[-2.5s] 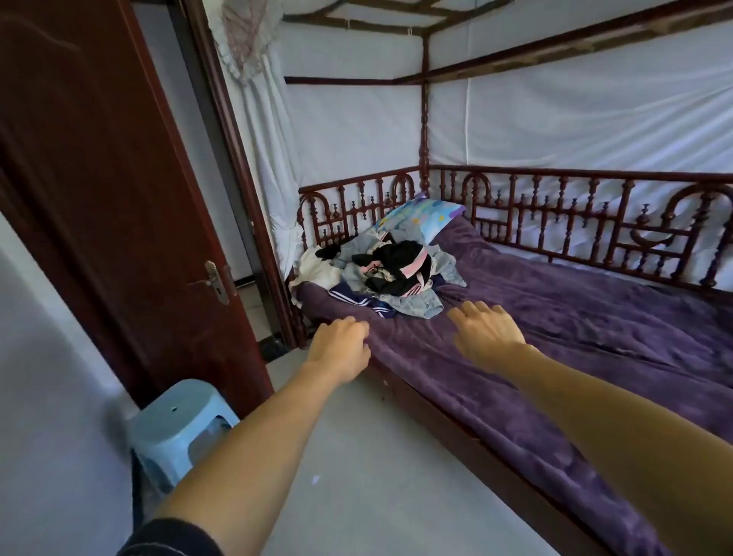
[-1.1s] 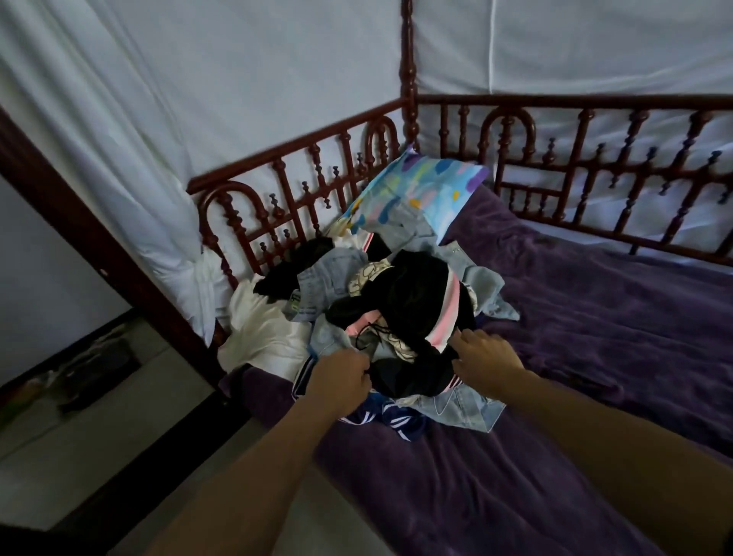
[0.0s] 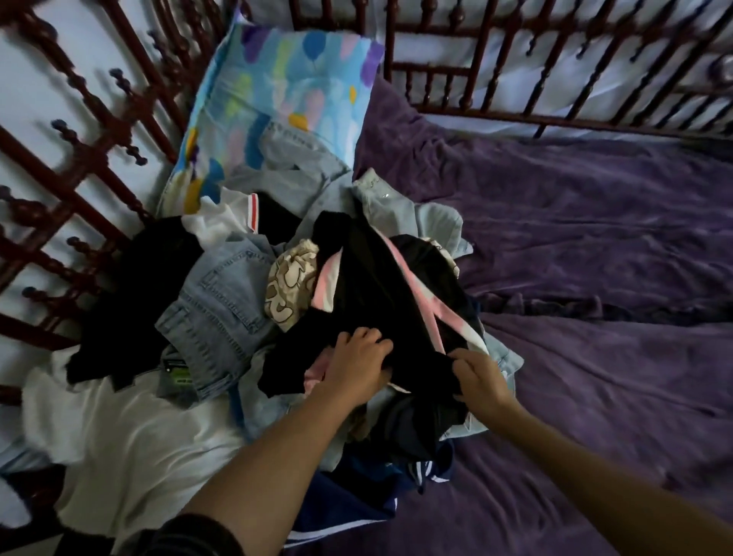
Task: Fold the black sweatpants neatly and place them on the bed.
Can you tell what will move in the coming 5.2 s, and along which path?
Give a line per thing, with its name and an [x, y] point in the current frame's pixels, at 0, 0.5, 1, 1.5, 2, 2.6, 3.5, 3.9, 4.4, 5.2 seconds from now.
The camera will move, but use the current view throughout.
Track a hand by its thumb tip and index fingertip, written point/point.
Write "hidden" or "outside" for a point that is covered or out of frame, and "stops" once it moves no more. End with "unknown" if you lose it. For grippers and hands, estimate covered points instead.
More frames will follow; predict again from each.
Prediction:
black sweatpants with pink stripes: [384, 310] [515, 325] outside outside outside outside outside outside outside outside
left hand: [391, 367]/[388, 348] [457, 290]/[487, 264] unknown
right hand: [447, 361]/[446, 376] outside unknown

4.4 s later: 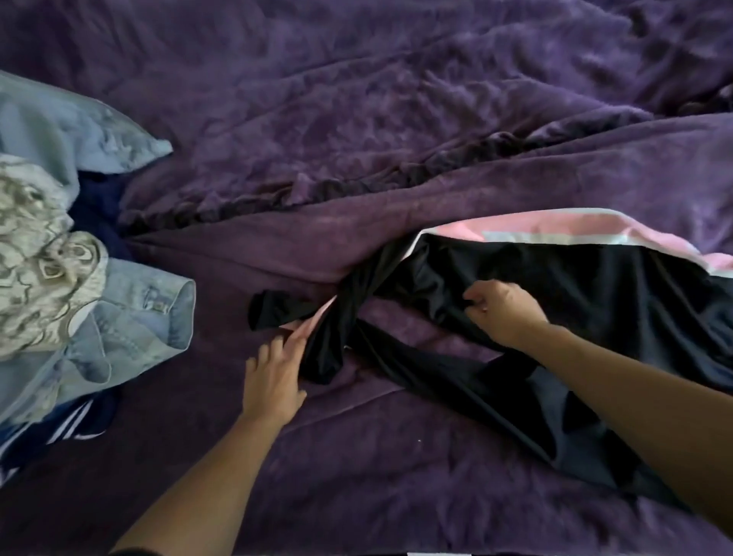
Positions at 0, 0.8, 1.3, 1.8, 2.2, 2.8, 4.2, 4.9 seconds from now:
black sweatpants with pink stripes: [544, 321] [457, 328] [444, 312] [475, 330] [507, 358] [518, 389] [511, 343] [554, 344]
left hand: [308, 390]/[301, 338] [258, 290]/[258, 250] [220, 208]/[212, 205] [257, 329]/[253, 325] [193, 460]/[200, 444] [226, 468]/[238, 469] [472, 466]/[488, 459] [484, 335]/[481, 340]
right hand: [469, 311]/[464, 298] [377, 280]/[375, 253] [387, 191]/[390, 190] [370, 371]/[368, 362] [354, 482]/[347, 474] [419, 519]/[437, 503] outside outside

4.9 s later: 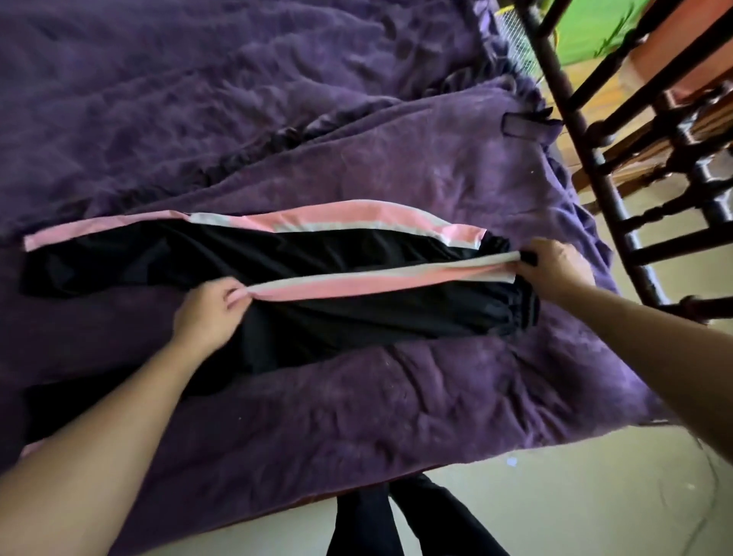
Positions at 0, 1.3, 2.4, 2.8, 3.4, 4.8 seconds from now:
black sweatpants with pink stripes: [309, 298] [289, 264] [212, 258] [198, 275] [266, 282] [248, 282]
left hand: [247, 301]/[244, 305] [131, 453]/[120, 413] [64, 248]/[50, 249] outside [200, 331]/[209, 285] [212, 317]/[211, 298]
right hand: [510, 264]/[523, 263] [252, 296]/[249, 291] [166, 277]/[167, 246] [131, 300]/[135, 266] [267, 334]/[279, 304] [293, 247]/[316, 232]

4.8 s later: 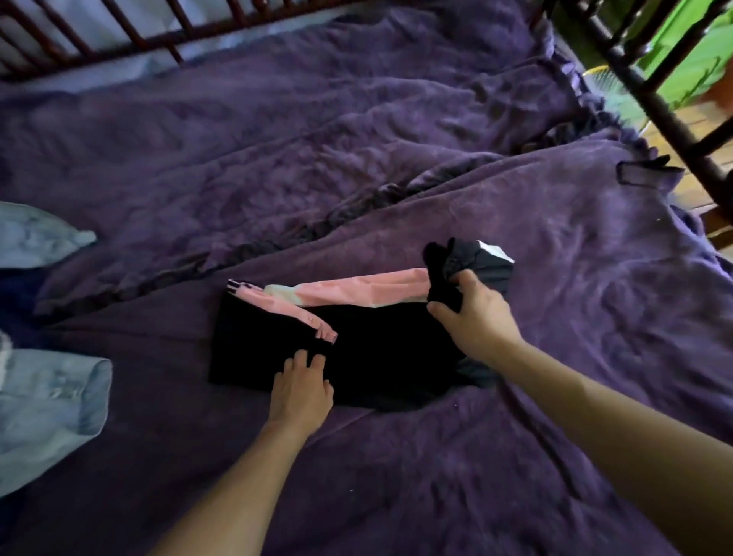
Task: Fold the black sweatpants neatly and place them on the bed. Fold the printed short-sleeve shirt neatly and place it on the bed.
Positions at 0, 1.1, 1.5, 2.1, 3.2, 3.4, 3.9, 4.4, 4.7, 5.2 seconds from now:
black sweatpants with pink stripes: [372, 338] [264, 339] [209, 338] [230, 341] [487, 382] [668, 383] outside outside outside hidden
left hand: [329, 375]/[323, 354] [258, 359]/[271, 340] [158, 388]/[165, 375] [262, 316]/[251, 286] [450, 324]/[422, 321] [579, 324]/[546, 326] [648, 302]/[621, 268] [565, 361]/[549, 360] outside/[321, 550] unknown
right hand: [431, 302]/[450, 286] [356, 319]/[376, 321] [213, 357]/[233, 335] [275, 347]/[296, 312] [492, 351]/[528, 297] [622, 353]/[651, 297] [715, 317]/[728, 287] [651, 349]/[657, 343] [455, 428]/[439, 403] unknown

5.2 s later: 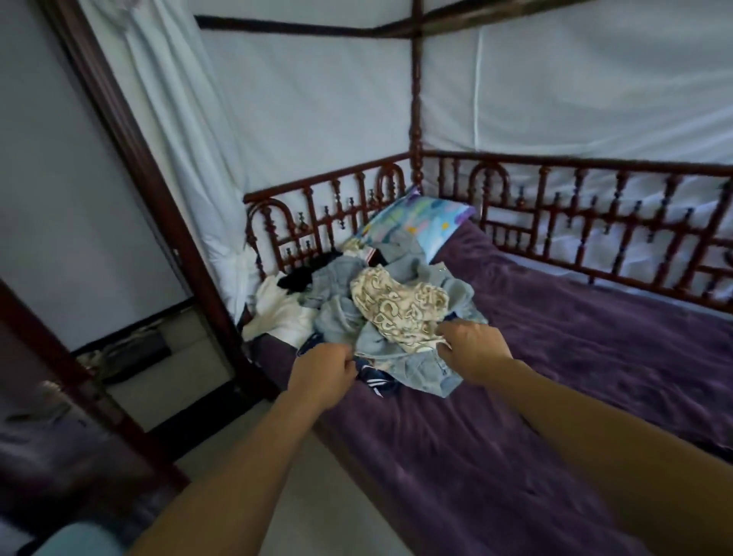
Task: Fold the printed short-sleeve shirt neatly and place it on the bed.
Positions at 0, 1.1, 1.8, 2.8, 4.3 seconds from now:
beige letter-print short-sleeve shirt: [399, 307] [399, 307] [399, 307] [370, 269] [411, 357]
left hand: [353, 355]/[350, 358] [323, 265]/[321, 270] [357, 302]/[359, 304] [341, 232]/[344, 237] [385, 254]/[393, 256]
right hand: [438, 339]/[439, 332] [384, 275]/[389, 271] [407, 339]/[413, 327] [365, 219]/[366, 229] [420, 259]/[438, 254]

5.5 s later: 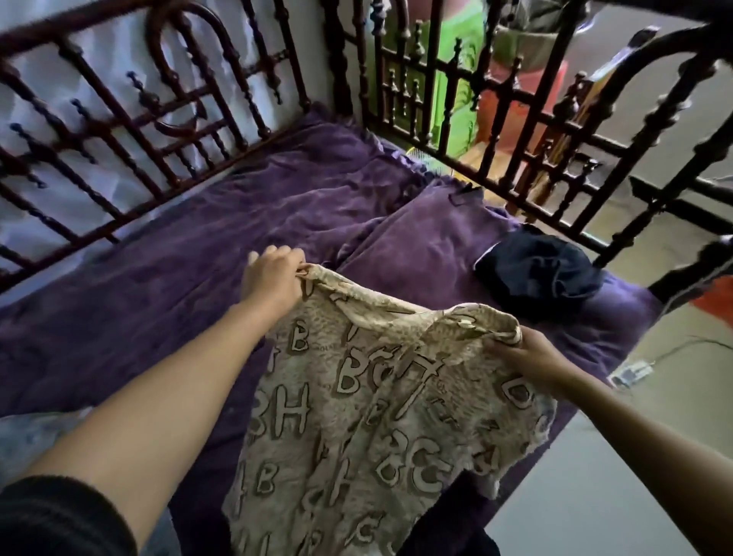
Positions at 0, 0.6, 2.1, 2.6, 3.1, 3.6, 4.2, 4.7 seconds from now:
beige letter-print short-sleeve shirt: [361, 407] [417, 381] [386, 380] [396, 397] [409, 438] [392, 410] [391, 392] [377, 364]
left hand: [291, 273]/[301, 267] [320, 332]/[320, 330] [337, 495]/[312, 500] [341, 547]/outside outside [421, 542]/[419, 532] [350, 524]/[347, 513] [258, 395]/[246, 391]
right hand: [481, 345]/[479, 336] [489, 306]/[490, 293] [390, 434]/[385, 427] [491, 450]/[486, 440] [571, 445]/[572, 458] [464, 348]/[459, 352] [454, 360]/[465, 357] [371, 262]/[376, 265]

